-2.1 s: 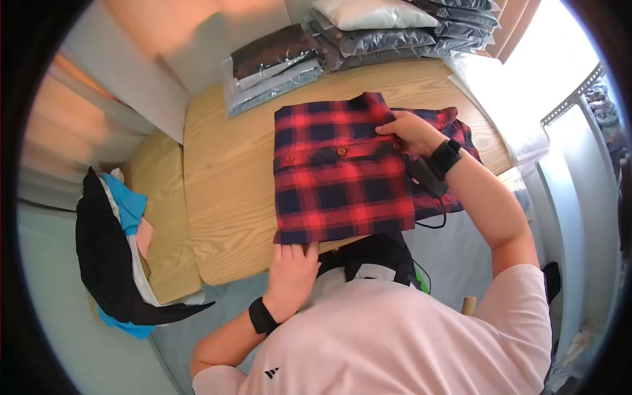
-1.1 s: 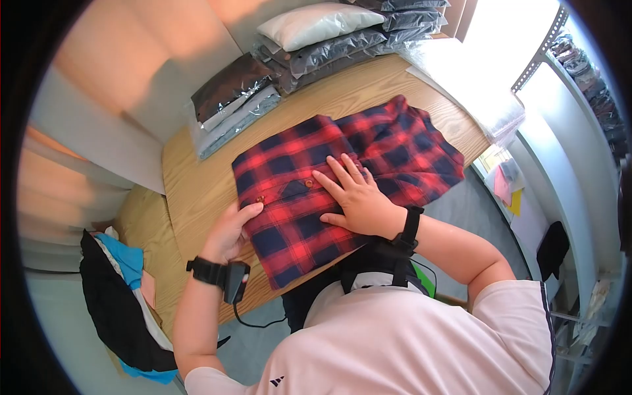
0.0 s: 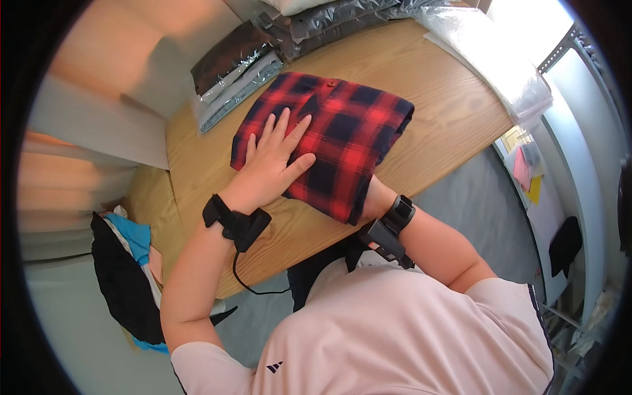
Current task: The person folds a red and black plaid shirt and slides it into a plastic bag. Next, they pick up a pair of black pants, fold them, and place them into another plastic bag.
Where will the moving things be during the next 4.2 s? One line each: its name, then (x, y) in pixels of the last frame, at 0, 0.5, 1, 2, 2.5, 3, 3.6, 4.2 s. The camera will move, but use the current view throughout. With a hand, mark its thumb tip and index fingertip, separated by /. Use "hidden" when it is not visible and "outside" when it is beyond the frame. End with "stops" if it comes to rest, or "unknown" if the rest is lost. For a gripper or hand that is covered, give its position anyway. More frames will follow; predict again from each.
red and black plaid shirt: (326, 143) (299, 153) (288, 156) (234, 167) (262, 167) (327, 127) stops
left hand: (314, 159)/(305, 120) (309, 166)/(294, 129) (300, 154)/(284, 124) (212, 213)/(229, 192) (286, 221)/(286, 178) (300, 259)/(303, 199) (332, 217)/(328, 160) (332, 220)/(327, 162)
right hand: (333, 166)/(302, 152) (323, 146)/(303, 166) (336, 122)/(336, 131) (380, 122)/(361, 105) (345, 192)/(328, 158) (424, 122)/(419, 87) (495, 74)/(498, 78) (497, 75)/(494, 78)

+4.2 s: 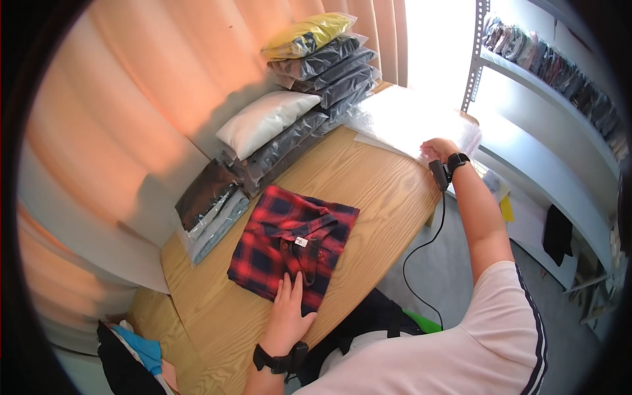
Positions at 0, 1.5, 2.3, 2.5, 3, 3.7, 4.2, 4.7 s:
red and black plaid shirt: (293, 246) (293, 246) (281, 243) (304, 237) (362, 218) (314, 299) (303, 330) (277, 304)
clear plastic bag: (415, 123) (232, 324) (241, 324) (243, 329) (230, 338) (214, 341) (202, 351) (200, 345)
left hand: (314, 315)/(298, 273) (220, 360)/(200, 347) (218, 366)/(199, 352) (214, 364)/(198, 353) (248, 381)/(232, 364) (255, 365)/(234, 354) (240, 368)/(214, 352) (246, 367)/(219, 351)
right hand: (422, 142)/(420, 146) (314, 259)/(314, 251) (289, 247)/(291, 240) (322, 237)/(316, 228) (410, 231)/(392, 221) (354, 285)/(330, 279) (312, 309)/(290, 306) (286, 294)/(272, 297)

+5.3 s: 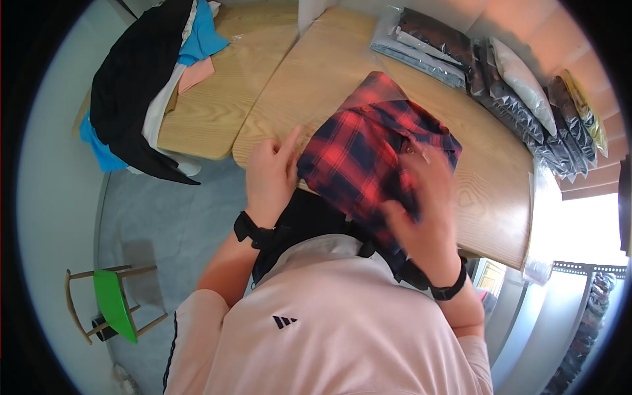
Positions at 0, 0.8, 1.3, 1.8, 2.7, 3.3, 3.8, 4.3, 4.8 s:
red and black plaid shirt: (380, 153) (372, 129) (365, 122) (358, 117) (344, 129) (333, 114) (327, 100) (309, 58) (299, 39)
clear plastic bag: (306, 94) (295, 89) (294, 80) (302, 83) (313, 80) (314, 73) (311, 65) (309, 62) (296, 55)
left hand: (291, 161)/(298, 131) (300, 155)/(302, 126) (304, 165)/(311, 134) (291, 172)/(296, 144) (307, 154)/(328, 158) (354, 179)/(343, 148) (354, 176)/(335, 145) (353, 173)/(328, 131) (353, 174)/(329, 133)
right hand: (394, 203)/(412, 158) (351, 164)/(330, 136) (323, 158)/(311, 123) (330, 205)/(302, 177) (370, 182)/(355, 147) (374, 154)/(355, 114) (349, 143)/(324, 113) (317, 88)/(296, 66) (309, 65)/(288, 47)

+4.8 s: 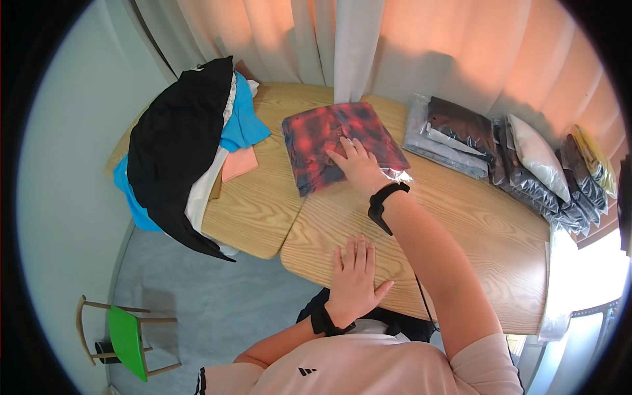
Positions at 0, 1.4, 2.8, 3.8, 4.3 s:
red and black plaid shirt: (341, 145) (381, 198) (456, 242) (455, 251) (455, 251)
clear plastic bag: (341, 168) (373, 220) (433, 260) (439, 271) (442, 266)
left hand: (389, 282)/(369, 246) (314, 242)/(305, 243) unknown
right hand: (350, 172)/(330, 151) (424, 247)/(424, 256) (467, 275)/(472, 251) (476, 314)/(478, 299) (477, 316)/(474, 312)

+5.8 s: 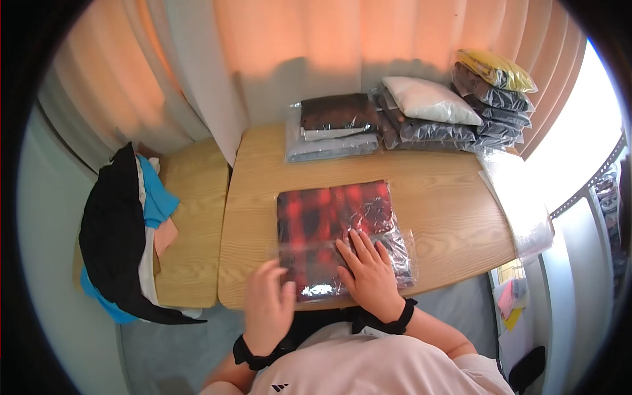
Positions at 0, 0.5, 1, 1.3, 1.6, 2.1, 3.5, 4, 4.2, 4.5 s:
left hand: (289, 284)/(282, 272) (328, 280)/(324, 240) (330, 281)/(325, 242) (330, 281)/(324, 242) (327, 281)/(323, 242) (327, 275)/(327, 228) (310, 260)/(318, 225) unknown
right hand: (341, 269)/(340, 242) (350, 264)/(348, 237) (350, 264)/(347, 237) (350, 265)/(347, 237) (350, 264)/(350, 235) (333, 264)/(333, 235) (375, 263)/(360, 237) (372, 261)/(360, 233) (377, 258)/(365, 231) (399, 284)/(387, 268)

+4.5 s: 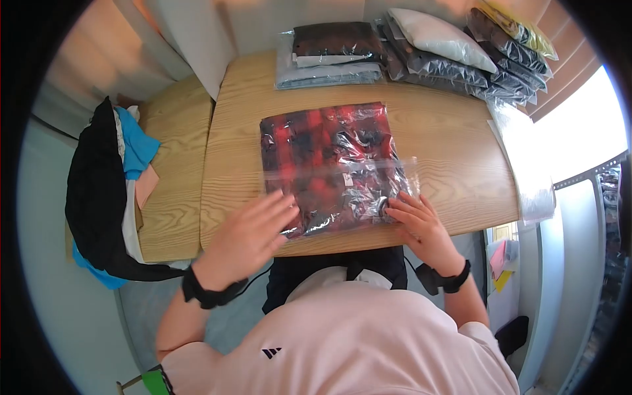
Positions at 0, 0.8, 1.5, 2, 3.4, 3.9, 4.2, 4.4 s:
red and black plaid shirt: (331, 168) (327, 175) (304, 130) (312, 172) (291, 164) (289, 165) (292, 160) (294, 149)
clear plastic bag: (335, 171) (332, 175) (305, 125) (312, 172) (291, 164) (289, 165) (292, 160) (294, 149)
left hand: (280, 240)/(294, 204) (236, 182)/(238, 184) (225, 159)/(220, 141) (249, 148)/(249, 151) (232, 161)/(234, 166) (232, 163)/(234, 162) (235, 153)/(237, 153) (243, 136)/(244, 139)
right hand: (403, 230)/(390, 210) (412, 197)/(412, 171) (402, 122)/(396, 111) (371, 129)/(375, 138) (363, 48)/(349, 53) (348, 46)/(340, 51) (352, 46)/(344, 47) (356, 45)/(347, 46)

